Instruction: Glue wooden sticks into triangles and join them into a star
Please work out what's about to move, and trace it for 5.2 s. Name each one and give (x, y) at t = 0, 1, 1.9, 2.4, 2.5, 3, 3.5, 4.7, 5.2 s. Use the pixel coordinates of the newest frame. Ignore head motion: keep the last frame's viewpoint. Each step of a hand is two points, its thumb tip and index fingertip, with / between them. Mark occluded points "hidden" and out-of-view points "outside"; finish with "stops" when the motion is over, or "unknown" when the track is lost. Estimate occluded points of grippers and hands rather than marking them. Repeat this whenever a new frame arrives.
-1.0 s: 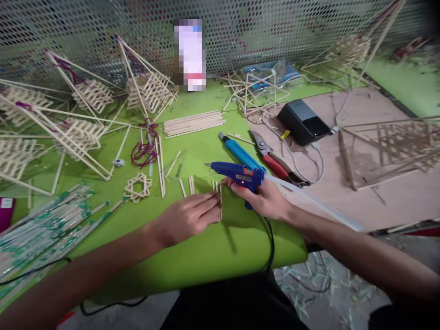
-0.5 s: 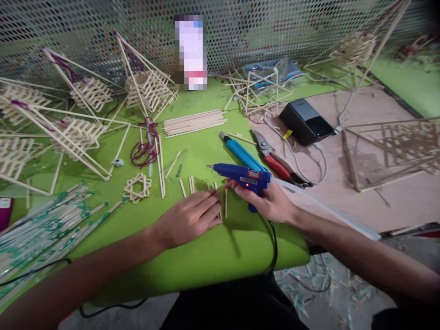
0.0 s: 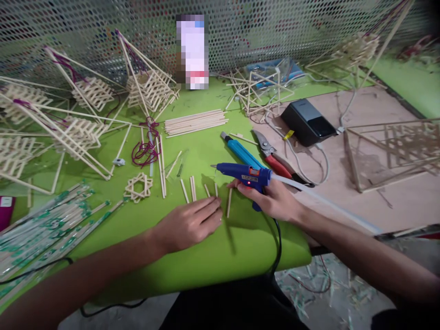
blue hot glue gun: (245, 176) (242, 174) (242, 176) (239, 167) (235, 164) (228, 157) (222, 154) stops
short wooden stick: (224, 197) (217, 186) (217, 186) (217, 186) (217, 186) (217, 186) (217, 186) (206, 193) (208, 187)
short wooden stick: (216, 191) (224, 211) (223, 200) (226, 214) (225, 214) (225, 211) (226, 207) hidden (221, 198)
short wooden stick: (208, 192) (215, 210) (211, 200) (216, 209) (216, 210) (214, 203) (211, 197) (211, 199) (206, 199)
left hand: (218, 222)/(222, 213) (223, 245)/(227, 234) (229, 236)/(230, 218) (230, 235)/(229, 203) (230, 236)/(228, 204) (228, 235)/(229, 212) (227, 235)/(231, 215) (228, 236)/(231, 219) (221, 233)/(226, 217)

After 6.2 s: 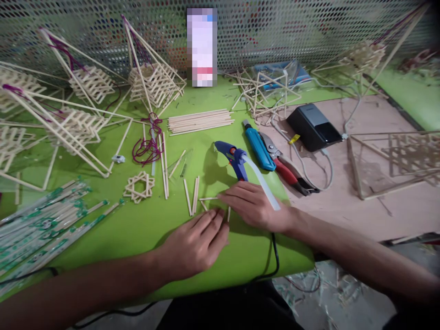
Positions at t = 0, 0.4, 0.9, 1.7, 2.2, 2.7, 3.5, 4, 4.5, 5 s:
left hand: (223, 241)/(227, 223) (225, 239)/(227, 220) (226, 240)/(227, 219) (226, 240)/(232, 217) (226, 240)/(232, 220) (226, 239)/(231, 221) (226, 240)/(231, 220) (227, 239)/(231, 217) stops
right hand: (232, 204)/(219, 200) (231, 203)/(219, 202) (232, 201)/(221, 198) (235, 201)/(223, 196) (242, 208)/(231, 209) (238, 208)/(229, 208) (236, 210)/(229, 209) (232, 204)/(224, 200) stops

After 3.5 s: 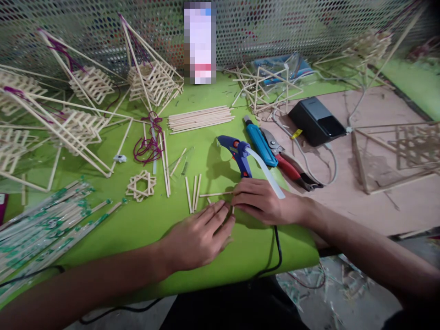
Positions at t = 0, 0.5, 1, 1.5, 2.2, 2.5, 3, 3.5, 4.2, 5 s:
short wooden stick: (216, 194) (215, 195) (216, 196) (217, 196) (217, 196) (216, 197) (221, 195) (225, 195) stops
short wooden stick: (232, 212) (233, 210) (234, 209) (235, 208) (236, 208) (235, 208) (236, 207) (237, 204) (238, 205) hidden
short wooden stick: (209, 201) (209, 200) (208, 201) (207, 201) (207, 202) (206, 201) (206, 201) (207, 202) (214, 212) (214, 211)
right hand: (238, 207)/(232, 206) (234, 201)/(226, 197) (234, 196)/(226, 197) (234, 198)/(226, 197) (235, 198)/(225, 197) (236, 198)/(226, 197) (236, 198)/(226, 197) (249, 196)/(241, 194) (251, 205)/(240, 198) (247, 210)/(236, 203)

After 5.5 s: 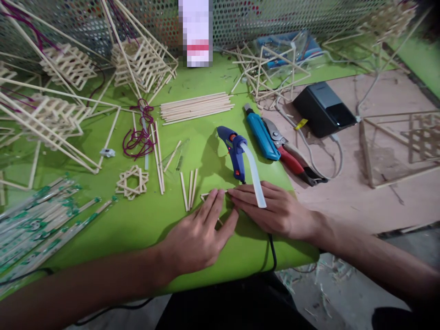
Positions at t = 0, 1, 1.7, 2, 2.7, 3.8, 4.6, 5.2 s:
right hand: (247, 211)/(234, 202) (250, 196)/(246, 193) (249, 195)/(244, 195) (249, 195)/(244, 194) (237, 197)/(231, 196) (234, 194)/(227, 192) (233, 195)/(226, 191) (246, 197)/(241, 195)

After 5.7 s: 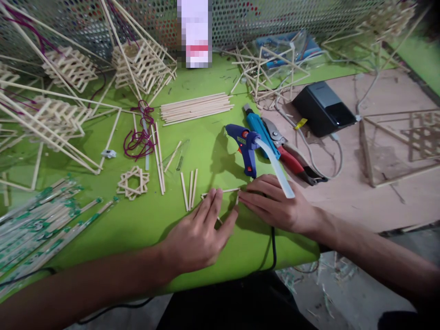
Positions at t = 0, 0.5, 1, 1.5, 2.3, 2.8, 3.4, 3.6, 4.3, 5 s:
right hand: (248, 200)/(241, 197) (251, 201)/(240, 197) (253, 200)/(241, 197) (241, 198)/(232, 195) (252, 203)/(239, 198) stops

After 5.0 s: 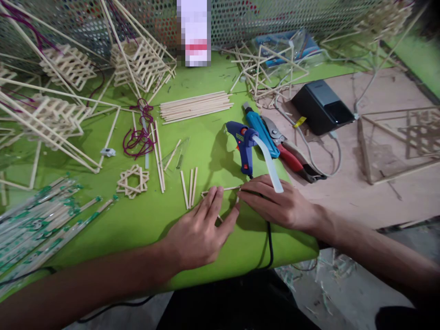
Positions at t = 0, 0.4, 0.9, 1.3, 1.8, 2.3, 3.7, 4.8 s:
blue hot glue gun: (243, 139) (243, 139) (243, 139) (243, 139) (248, 140) (289, 144) (291, 168) (298, 179)
right hand: (249, 201)/(239, 195) (250, 201)/(240, 196) (248, 198)/(242, 195) (251, 173)/(262, 150) (244, 154)/(247, 149) (272, 160)/(273, 142) (269, 169)/(278, 170) (278, 185)/(282, 176)

